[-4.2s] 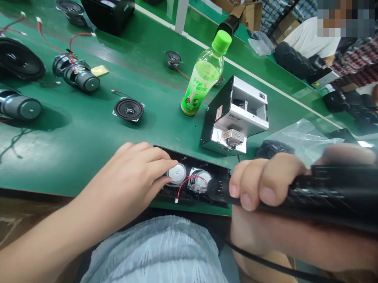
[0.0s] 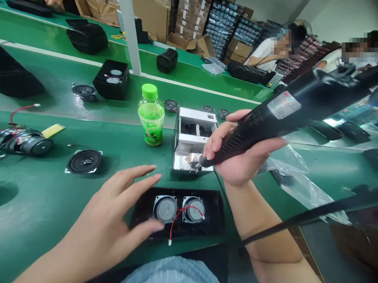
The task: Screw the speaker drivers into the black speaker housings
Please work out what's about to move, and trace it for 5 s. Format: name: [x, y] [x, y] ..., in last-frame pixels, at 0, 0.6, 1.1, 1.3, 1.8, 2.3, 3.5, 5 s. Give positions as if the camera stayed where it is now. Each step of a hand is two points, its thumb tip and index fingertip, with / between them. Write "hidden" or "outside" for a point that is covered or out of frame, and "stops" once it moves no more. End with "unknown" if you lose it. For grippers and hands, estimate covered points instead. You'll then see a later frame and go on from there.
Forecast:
left hand: [157, 215]/[157, 178] [160, 232]/[150, 187] [167, 237]/[152, 185] [167, 238]/[152, 185] [167, 237]/[152, 184] [167, 236]/[153, 183] [160, 229]/[149, 185] [145, 257]/[156, 269]

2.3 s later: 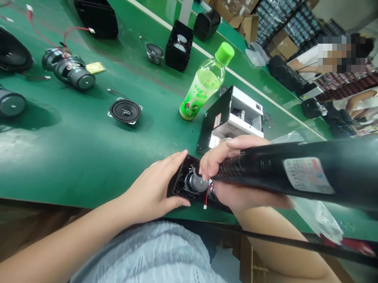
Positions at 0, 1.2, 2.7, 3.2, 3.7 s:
left hand: [187, 200]/[188, 150] [178, 192]/[180, 150] [196, 206]/[192, 219] [185, 203]/[187, 150] [188, 205]/[189, 152]
right hand: [307, 195]/[233, 144] outside/[329, 100] unknown

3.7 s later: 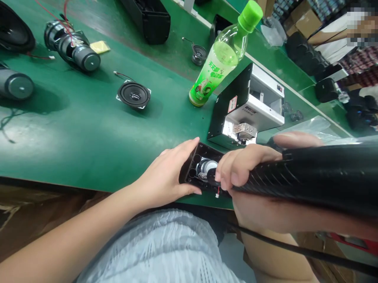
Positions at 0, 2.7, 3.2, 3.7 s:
speaker driver with red wire: hidden [282, 89] outside [193, 187]
left hand: [200, 191]/[200, 139] [211, 34]/[210, 21] unknown

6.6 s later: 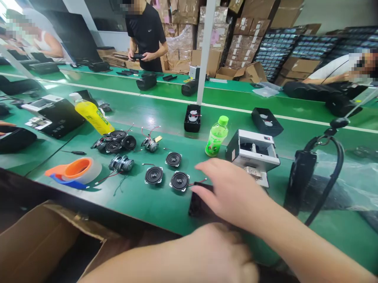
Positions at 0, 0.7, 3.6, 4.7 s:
black speaker housing: [207, 203] [220, 204] stops
speaker driver with red wire: [154, 175] [154, 175] [173, 189] [210, 203]
speaker driver with red wire: [180, 182] [192, 166] hidden [239, 202]
left hand: [247, 273]/[233, 270] [170, 183]/[173, 165] [187, 193]/[183, 177] [212, 200]/[216, 196]
right hand: [198, 189]/[200, 175] [189, 171]/[192, 157] [219, 203]/[227, 203] [242, 211]/[241, 210]

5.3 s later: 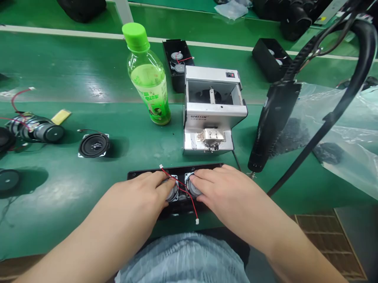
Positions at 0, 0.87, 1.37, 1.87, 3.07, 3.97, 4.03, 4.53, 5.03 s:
right hand: [200, 196]/[196, 191] [198, 196]/[190, 185] [224, 177]/[226, 154] outside/[301, 106] unknown

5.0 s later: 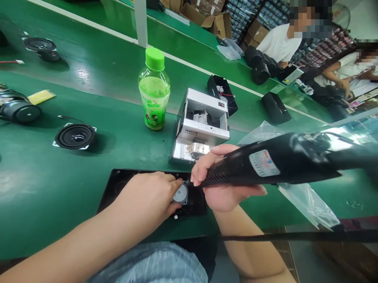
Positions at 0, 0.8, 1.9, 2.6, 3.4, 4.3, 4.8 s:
left hand: [172, 201]/[178, 188] [175, 203]/[179, 185] [174, 201]/[179, 193] [174, 204]/[178, 196] [182, 221]/[182, 207] [174, 223]/[183, 213] [176, 223]/[184, 213]

